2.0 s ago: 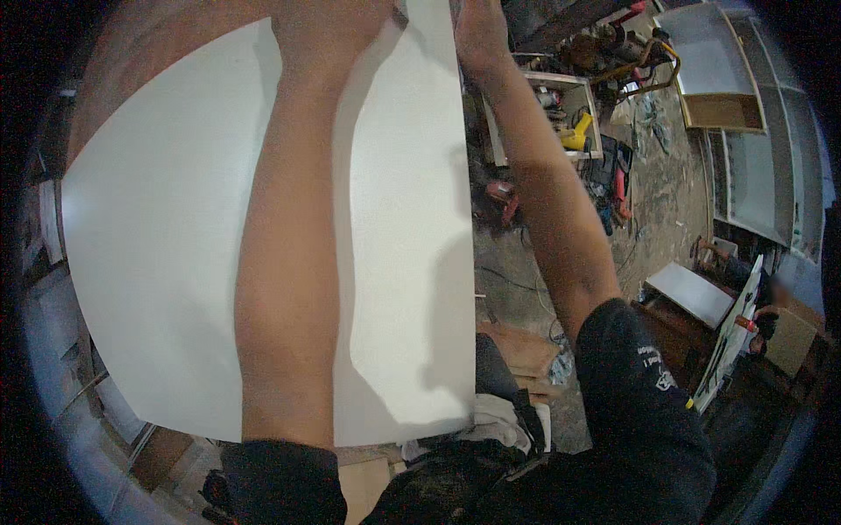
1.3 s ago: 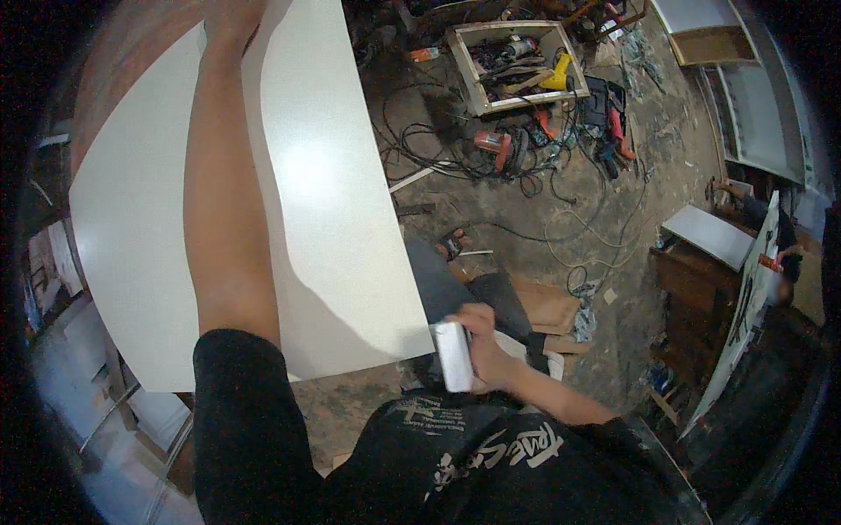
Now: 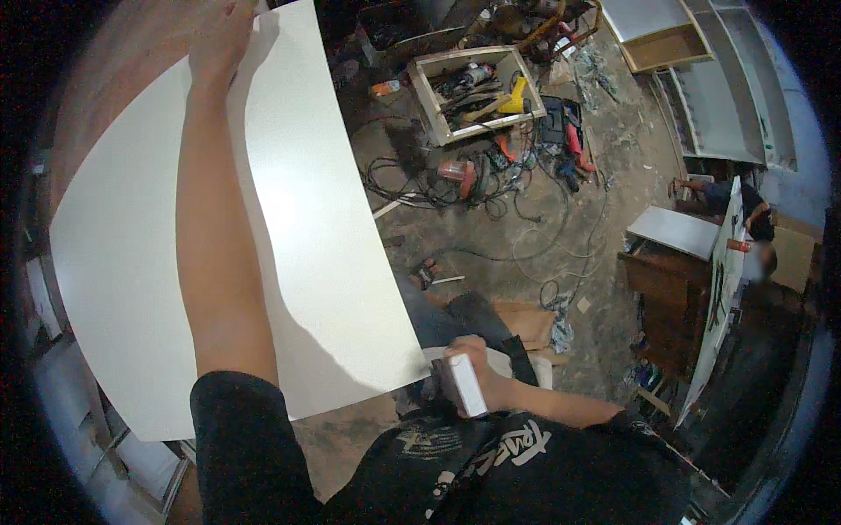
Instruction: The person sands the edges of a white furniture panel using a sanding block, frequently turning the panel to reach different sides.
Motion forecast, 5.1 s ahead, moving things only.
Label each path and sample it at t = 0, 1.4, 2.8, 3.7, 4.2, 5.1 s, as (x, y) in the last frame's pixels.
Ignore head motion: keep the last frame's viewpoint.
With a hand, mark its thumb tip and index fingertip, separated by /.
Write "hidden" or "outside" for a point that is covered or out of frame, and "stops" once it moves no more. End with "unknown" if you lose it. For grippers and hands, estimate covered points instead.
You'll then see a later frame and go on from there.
white sanding block: (467, 385) (454, 318) (518, 316) (361, 222) (361, 130) (358, 100)
white furniture panel: (230, 230) (199, 249) (209, 248) (235, 160) (235, 156) (228, 196)
left hand: (249, 1)/(241, 10) (317, 20)/outside (309, 65)/(297, 29) (273, 19)/(261, 41) (272, 18)/(262, 46) (275, 7)/(268, 32)
right hand: (441, 413)/(434, 357) (462, 321)/(449, 293) (534, 284)/(509, 285) (364, 271)/(364, 185) (348, 131)/(354, 93) (338, 60)/(340, 58)

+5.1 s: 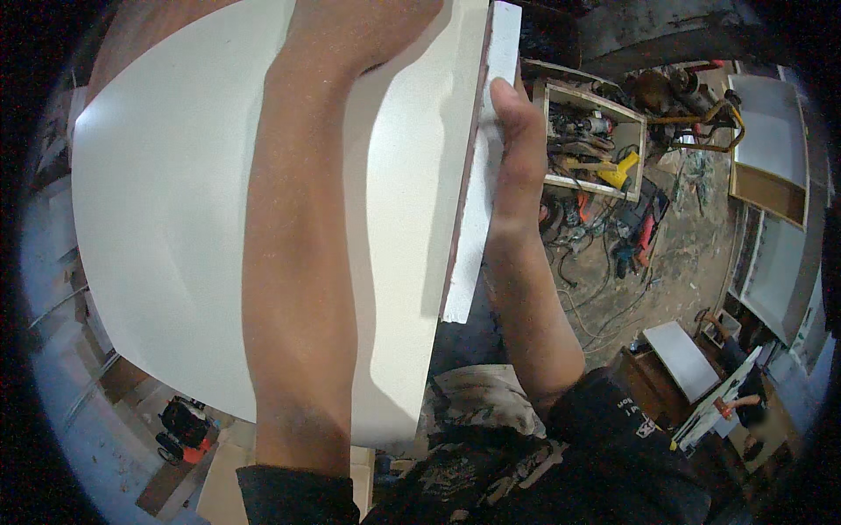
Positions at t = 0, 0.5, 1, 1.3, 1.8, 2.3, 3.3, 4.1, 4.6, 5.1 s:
white sanding block: (481, 171) (477, 216) (465, 284) (494, 182) (469, 262) (474, 297) (486, 156) (485, 146) (487, 124) (477, 184)
white furniture panel: (269, 210) (265, 212) (261, 212) (265, 213) (271, 211) (220, 234) (226, 232) (223, 202) (220, 201) (221, 208)
left hand: outside outside outside outside outside outside/(422, 13) outside/(413, 41) outside/(416, 17) outside/(416, 19) outside/(408, 31)
right hand: (488, 122)/(481, 79) (482, 168)/(481, 132) (466, 214)/(479, 142) (491, 128)/(492, 103) (456, 204)/(482, 144) (472, 235)/(488, 179) (451, 190)/(493, 86) (454, 146)/(495, 58) (451, 121)/(500, 40) (437, 161)/(494, 71)

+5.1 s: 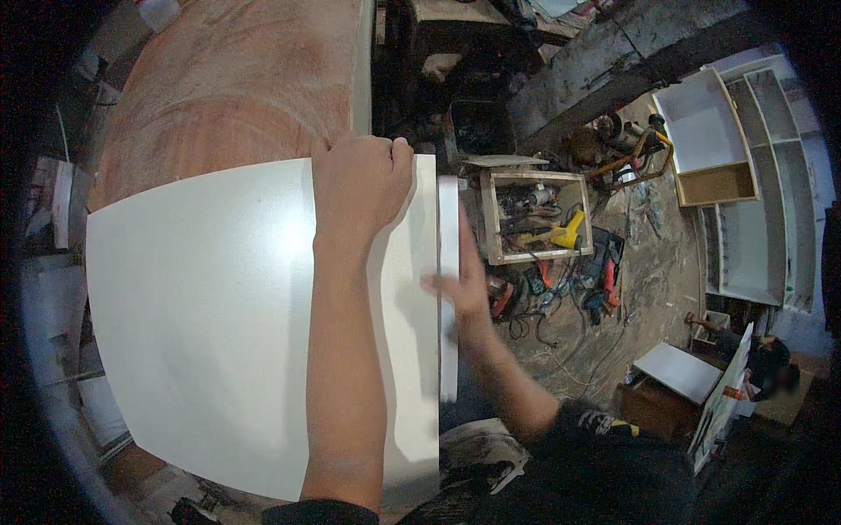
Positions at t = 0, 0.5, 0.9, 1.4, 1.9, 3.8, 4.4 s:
white sanding block: (448, 289) (448, 339) (452, 335) (454, 322) (483, 248) (462, 332) (441, 195)
white furniture panel: (263, 322) (263, 325) (269, 323) (275, 320) (314, 298) (315, 305) (325, 310)
left hand: (393, 141)/(383, 178) (404, 141)/(381, 166) (410, 139)/(387, 164) (402, 141)/(381, 161) (389, 140)/(362, 155) (386, 138)/(362, 155) (409, 126)/(400, 148)
right hand: (420, 280)/(448, 201) (422, 318)/(443, 244) (426, 310)/(450, 240) (422, 289)/(440, 221) (474, 216)/(470, 218) (447, 340)/(455, 283) (463, 110)/(439, 117)

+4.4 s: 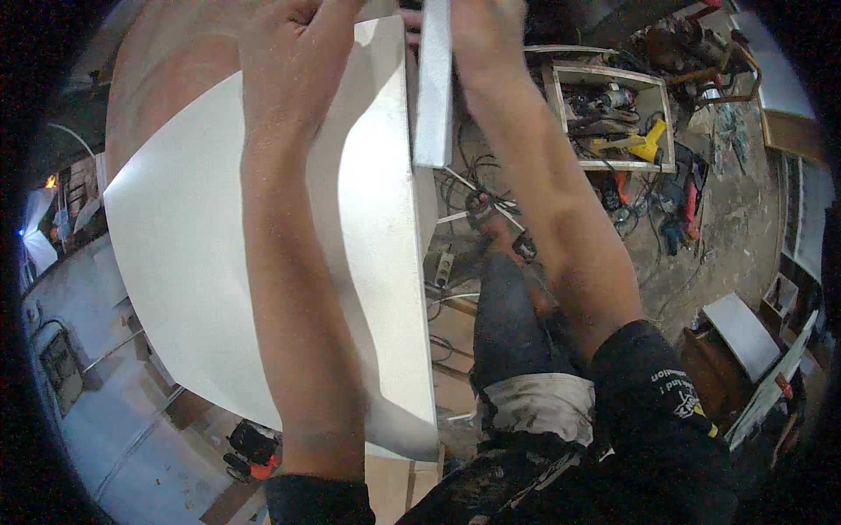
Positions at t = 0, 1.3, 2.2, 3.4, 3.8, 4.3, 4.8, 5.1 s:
white sanding block: (434, 72) (401, 307) (430, 84) (462, 278) (562, 186) (463, 28) (454, 107) (511, 143)
white furniture panel: (276, 249) (265, 235) (244, 262) (235, 285) (236, 271) (233, 290) (235, 276) (222, 282)
left hand: outside/(350, 22) outside/(336, 29) outside/(371, 9) outside/(376, 37) outside/(393, 35) outside/(388, 44) outside/(374, 45) outside/(364, 58)
right hand: outside (388, 350)/(424, 255) outside (461, 223)/(470, 179) (559, 135)/(543, 113) outside (419, 33)/outside (507, 83)/(510, 53)

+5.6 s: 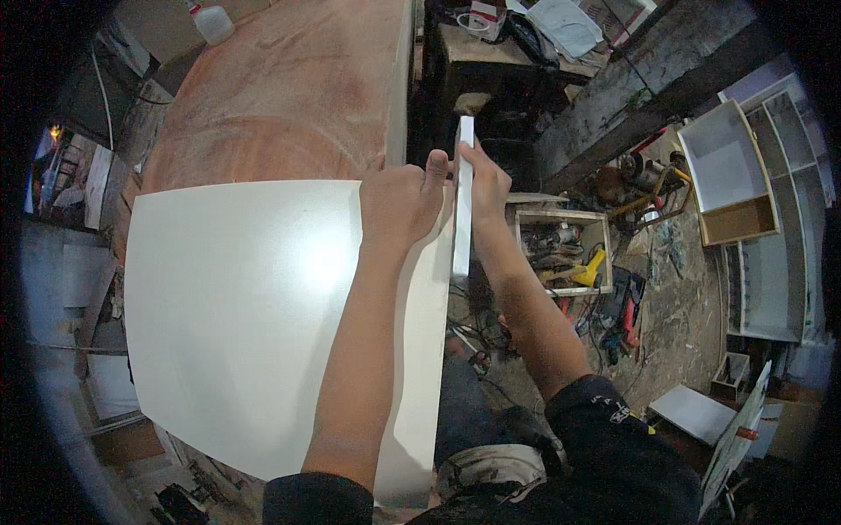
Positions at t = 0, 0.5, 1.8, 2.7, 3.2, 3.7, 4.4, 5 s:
white sanding block: (463, 197) (448, 259) (588, 407) (530, 365) (411, 287) (449, 271) (450, 330) (476, 322)
white furniture panel: (286, 325) (284, 333) (275, 348) (331, 318) (374, 265) (364, 273) (289, 320) (248, 318)
left hand: (447, 153)/(422, 201) (440, 160)/(407, 202) (401, 279)/(394, 263) (407, 169)/(378, 188) (413, 170)/(375, 161) (413, 151)/(400, 201) (429, 156)/(409, 194) (450, 149)/(429, 200)
right hand: (471, 148)/(467, 141) (445, 208)/(460, 182) (598, 398)/(587, 394) (500, 403)/(532, 351) (415, 317)/(417, 261) (443, 257)/(448, 224) (458, 259)/(451, 242) (473, 257)/(465, 247)

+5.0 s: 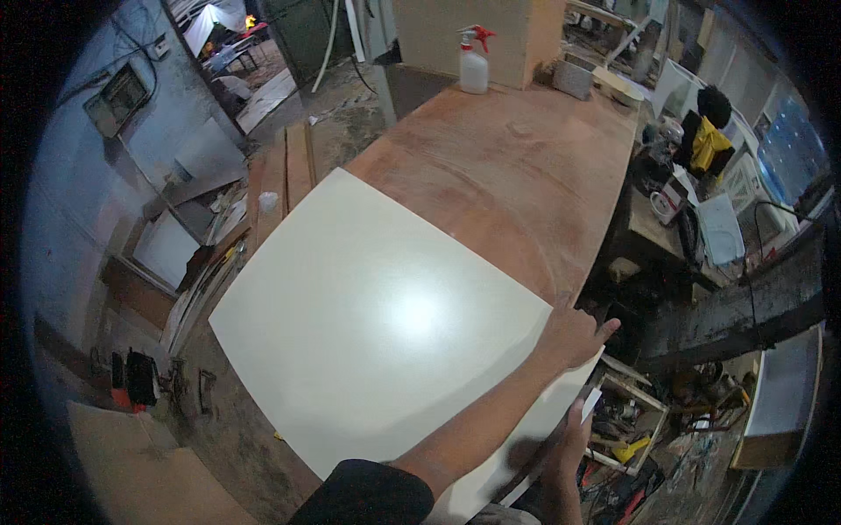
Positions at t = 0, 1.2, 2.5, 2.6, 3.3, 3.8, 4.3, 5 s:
white sanding block: (555, 444) (581, 399) (564, 416) (582, 392) (553, 437) (568, 413) (578, 399) (561, 420)
white furniture panel: (388, 335) (374, 350) (428, 356) (431, 356) (427, 355) (428, 357) (428, 355) (422, 352)
right hand: (585, 399)/(578, 387) (584, 360)/(595, 353) (574, 370)/(593, 358) (586, 352)/(600, 343) (583, 387)/(587, 370) (602, 359)/(595, 347) (610, 347)/(603, 336) (596, 367)/(590, 354)

